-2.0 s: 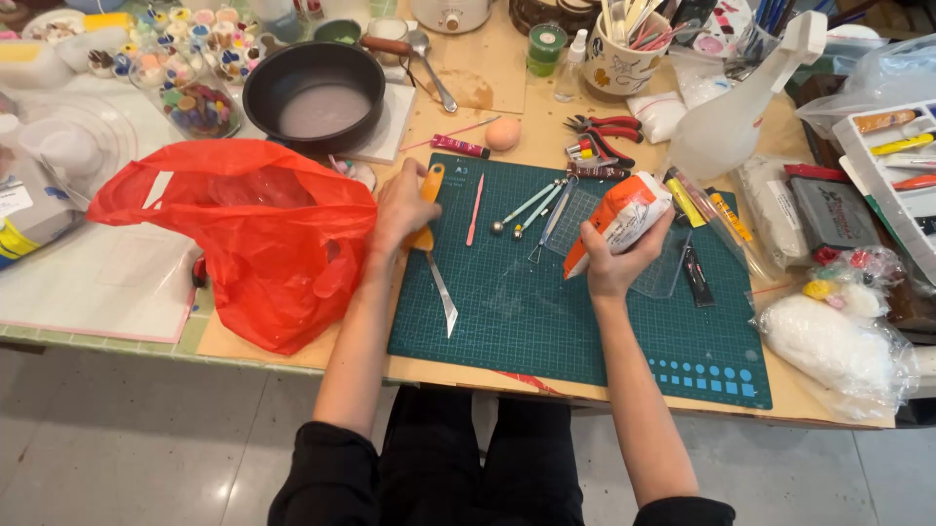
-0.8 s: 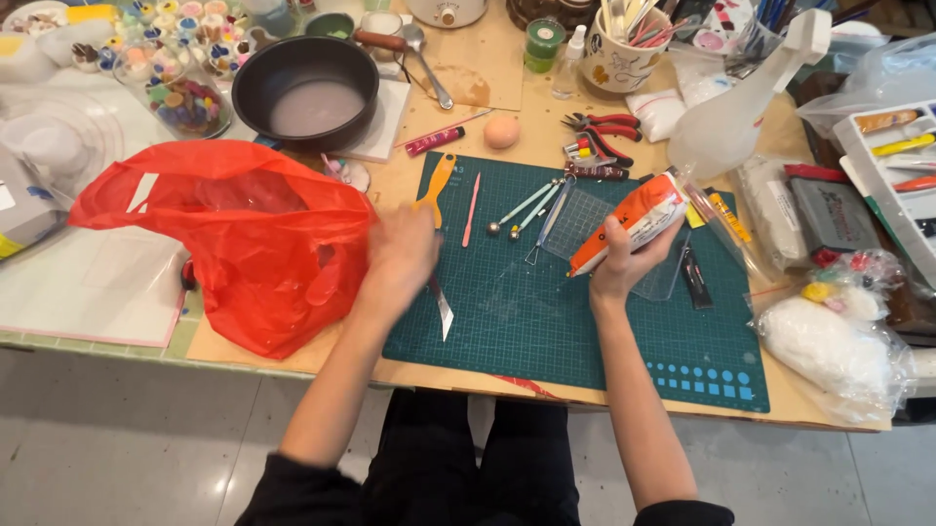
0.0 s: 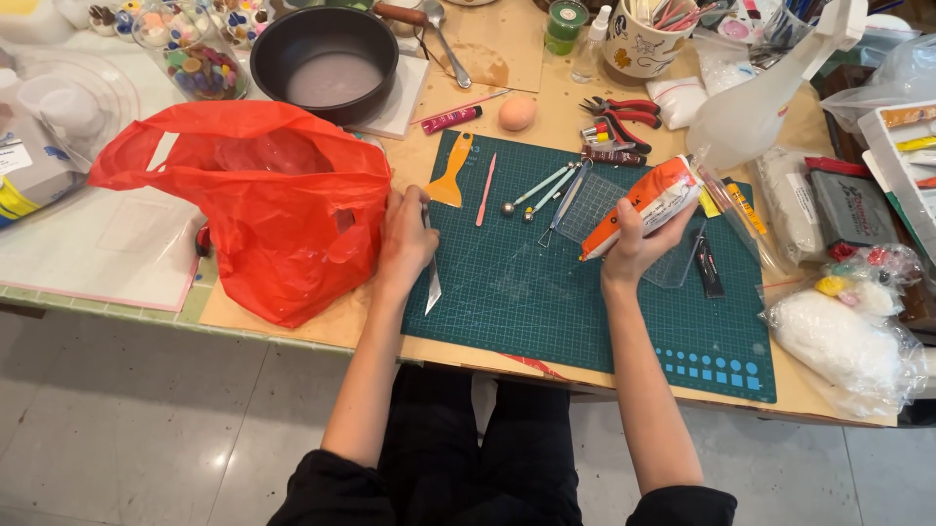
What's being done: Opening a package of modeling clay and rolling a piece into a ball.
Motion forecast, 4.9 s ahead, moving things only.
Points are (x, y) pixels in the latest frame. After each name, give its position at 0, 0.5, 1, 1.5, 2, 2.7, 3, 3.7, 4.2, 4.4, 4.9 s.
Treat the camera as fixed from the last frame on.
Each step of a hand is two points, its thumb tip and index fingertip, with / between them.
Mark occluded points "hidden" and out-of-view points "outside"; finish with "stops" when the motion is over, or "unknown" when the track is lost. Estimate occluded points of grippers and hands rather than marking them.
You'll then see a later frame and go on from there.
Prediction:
orange and white clay package: (645, 202) (646, 204) (655, 208) (599, 186) (560, 211) (573, 198) (566, 201) (570, 202) (573, 204) (570, 206) (556, 216)
long metal craft blade: (433, 278) (427, 246) (421, 215) (415, 185) stops
left hand: (431, 234)/(425, 201) (421, 204)/(413, 168) (436, 161)/(433, 127) (567, 142)/(571, 133) (566, 185)/(564, 180) (560, 176)/(558, 171) (548, 177)/(546, 176) (541, 179)/(541, 175) (556, 181)/(548, 182) (551, 183)/(542, 186) (80, 272)/(133, 296)
right hand: (625, 203)/(674, 172) (626, 204)/(673, 176) (645, 208)/(683, 178) (559, 197)/(633, 153) (535, 231)/(577, 171) (536, 213)/(597, 163) (537, 216)/(590, 165) (535, 216)/(591, 167) (537, 218)/(593, 167) (533, 224)/(588, 170) (523, 230)/(572, 176)

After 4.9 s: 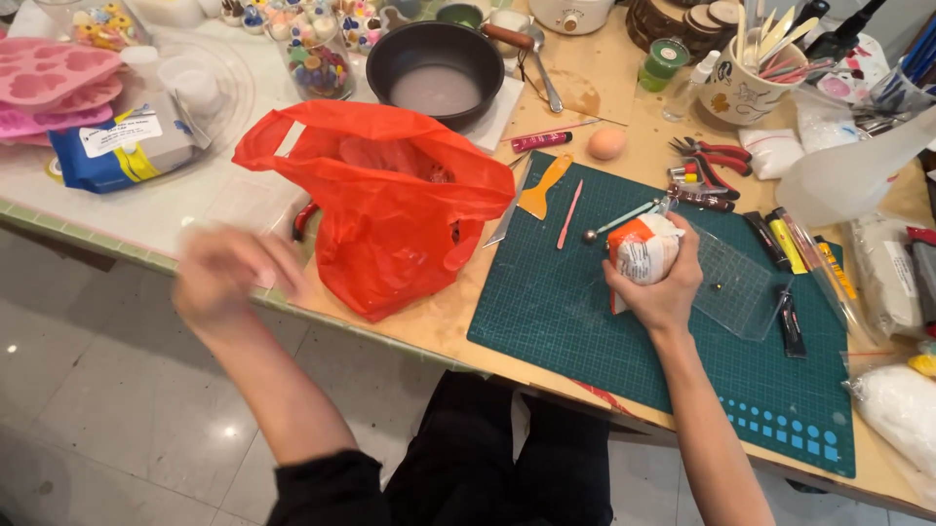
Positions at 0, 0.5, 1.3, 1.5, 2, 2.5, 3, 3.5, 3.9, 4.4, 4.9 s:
orange and white clay package: (642, 251) (638, 251) (604, 292) (604, 292) (604, 292) (604, 292) (604, 292) (604, 292) (604, 292) (604, 292) (599, 283)
red plastic bag: (385, 200) (379, 203) (458, 200) (417, 216) (416, 240) (407, 232) (405, 235) (411, 226) (419, 216) stops
black-handled scissors: hidden hidden (347, 209) (343, 208) (334, 206) (326, 205) (323, 209) (213, 114) (673, 225) (722, 308) (680, 322)
left hand: (231, 250)/(268, 278) (240, 151)/(263, 120) (433, 217)/(432, 200) (374, 199)/(386, 194) (368, 177)/(359, 170) (332, 198)/(318, 196) (330, 202)/(327, 211) (202, 154)/(212, 178) (660, 232)/(652, 218) (652, 284)/(663, 256) (564, 239)/(561, 243)
right hand: (608, 261)/(669, 214) (604, 261)/(660, 216) (461, 321)/(519, 207) (449, 262)/(461, 235) (479, 260)/(484, 245) (435, 309)/(468, 244) (437, 307)/(461, 256) (421, 309)/(444, 239) (702, 252)/(745, 178) (739, 291)/(712, 265) (697, 295)/(646, 313)

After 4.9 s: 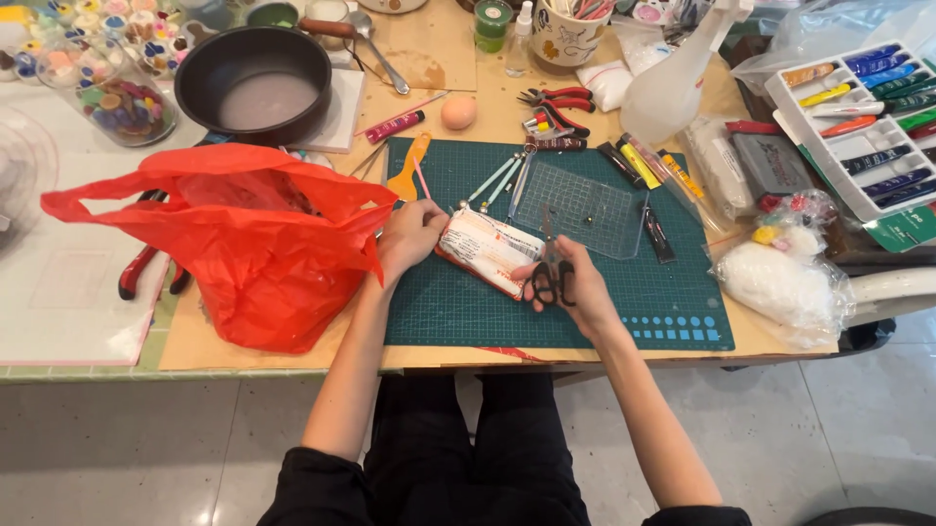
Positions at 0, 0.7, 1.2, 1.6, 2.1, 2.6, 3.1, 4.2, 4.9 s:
orange and white clay package: (490, 250) (486, 250) (494, 243) (532, 241) (544, 239) (540, 243) stops
black-handled scissors: (551, 266) (527, 266) (540, 252) (592, 270) (592, 279) (586, 281) (577, 272) (588, 279) (582, 281)
left hand: (442, 218)/(442, 223) (443, 227)/(443, 230) (457, 205)/(452, 210) (513, 239)/(519, 225) (540, 251)/(533, 240) (537, 254)/(526, 242) (516, 245)/(521, 231) (521, 251)/(522, 235) (514, 252)/(523, 242)
right hand: (564, 236)/(527, 266) (524, 262)/(527, 267) (576, 246)/(538, 246) (581, 294)/(569, 260) (607, 290)/(577, 297) (603, 291)/(576, 301) (597, 278)/(566, 294) (608, 278)/(577, 297) (591, 290)/(570, 296)

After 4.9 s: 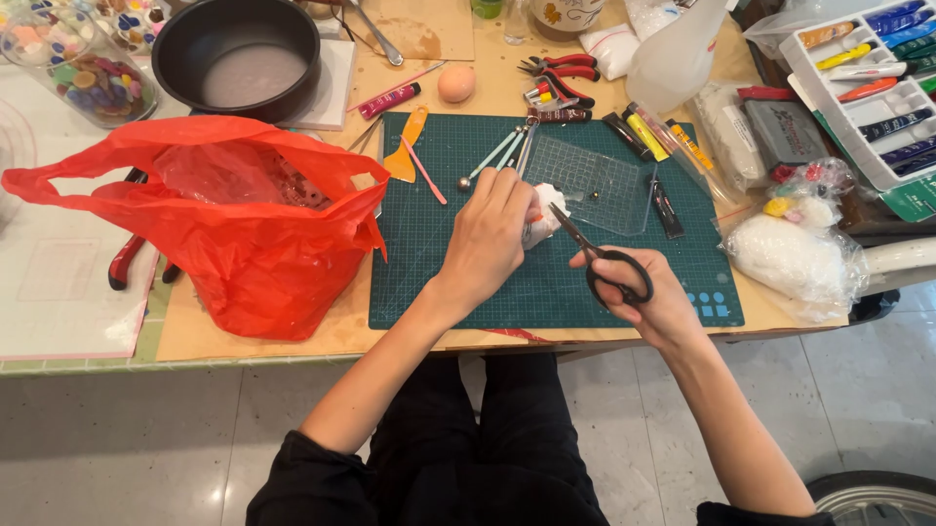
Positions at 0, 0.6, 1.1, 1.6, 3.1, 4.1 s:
orange and white clay package: (541, 215) (537, 214) (549, 218) (535, 221) (530, 240) (527, 266)
black-handled scissors: (591, 251) (604, 176) (621, 188) (636, 191) (626, 213) (666, 141)
clear plastic tray: (591, 184) (591, 184) (591, 184) (591, 184) (591, 184) (581, 146)
left hand: (519, 223)/(529, 211) (530, 202)/(524, 194) (550, 224)/(542, 209) (539, 197)/(537, 195) (516, 226)/(523, 208) (507, 256)/(512, 238)
right hand: (599, 261)/(578, 267) (563, 198)/(591, 176) (571, 209)/(600, 188) (591, 196)/(607, 177) (572, 233)/(594, 217) (642, 155)/(664, 146)

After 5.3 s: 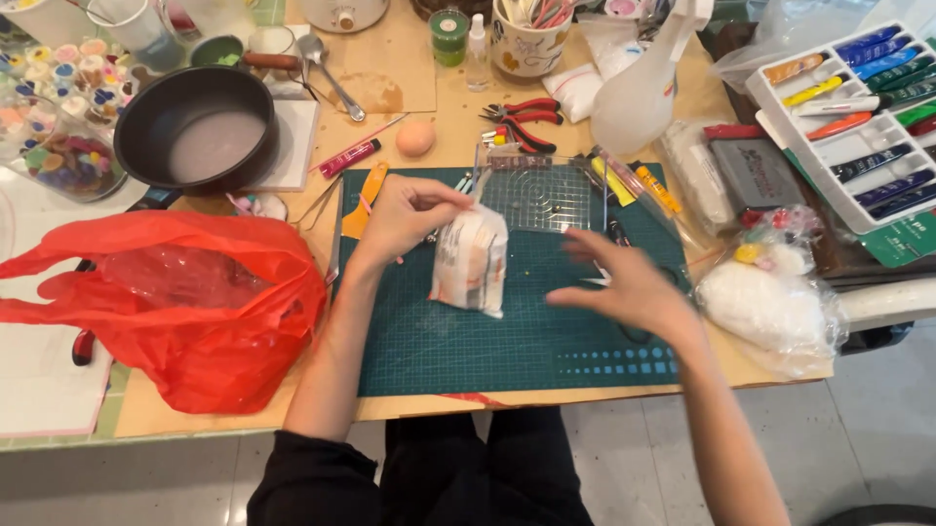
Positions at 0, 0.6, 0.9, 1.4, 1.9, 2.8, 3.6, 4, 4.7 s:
orange and white clay package: (471, 259) (476, 223) (461, 229) (464, 227) (460, 229) (455, 243) (455, 248) (449, 246) (438, 246)
left hand: (457, 215)/(470, 209) (451, 203)/(454, 191) (432, 215)/(432, 201) (430, 212)/(429, 206) (440, 234)/(435, 207) (429, 233)/(422, 218) (420, 256)/(426, 243) (412, 242)/(414, 226) (420, 211)/(411, 213)
right hand: (554, 301)/(566, 234) (461, 242)/(475, 202) (438, 249)/(454, 206) (447, 251)/(455, 214) (449, 255)/(456, 217) (443, 270)/(447, 238) (436, 269)/(440, 238) (443, 266)/(446, 232) (434, 266)/(443, 209)

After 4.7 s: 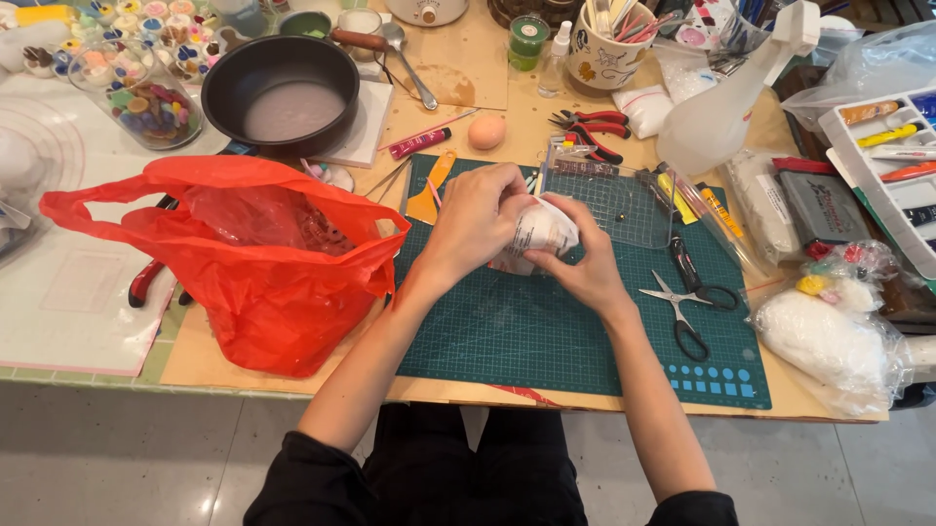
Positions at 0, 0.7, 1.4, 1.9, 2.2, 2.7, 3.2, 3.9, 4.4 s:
orange and white clay package: (537, 235) (534, 243) (540, 233) (550, 246) (552, 249) (553, 248) (550, 244) (538, 240) (535, 256)
left hand: (530, 197)/(518, 198) (531, 205)/(521, 208) (536, 205)/(533, 199) (537, 254)/(541, 243) (532, 259)/(536, 235) (543, 268)/(547, 233) (535, 257)/(542, 229) (535, 238)/(545, 214) (513, 241)/(519, 229)
right hand: (525, 256)/(544, 200) (543, 216)/(548, 205) (540, 252)/(541, 212) (535, 266)/(548, 244) (537, 265)/(545, 237) (537, 261)/(544, 233) (541, 259)/(543, 232) (538, 255)/(542, 230) (530, 261)/(539, 232)

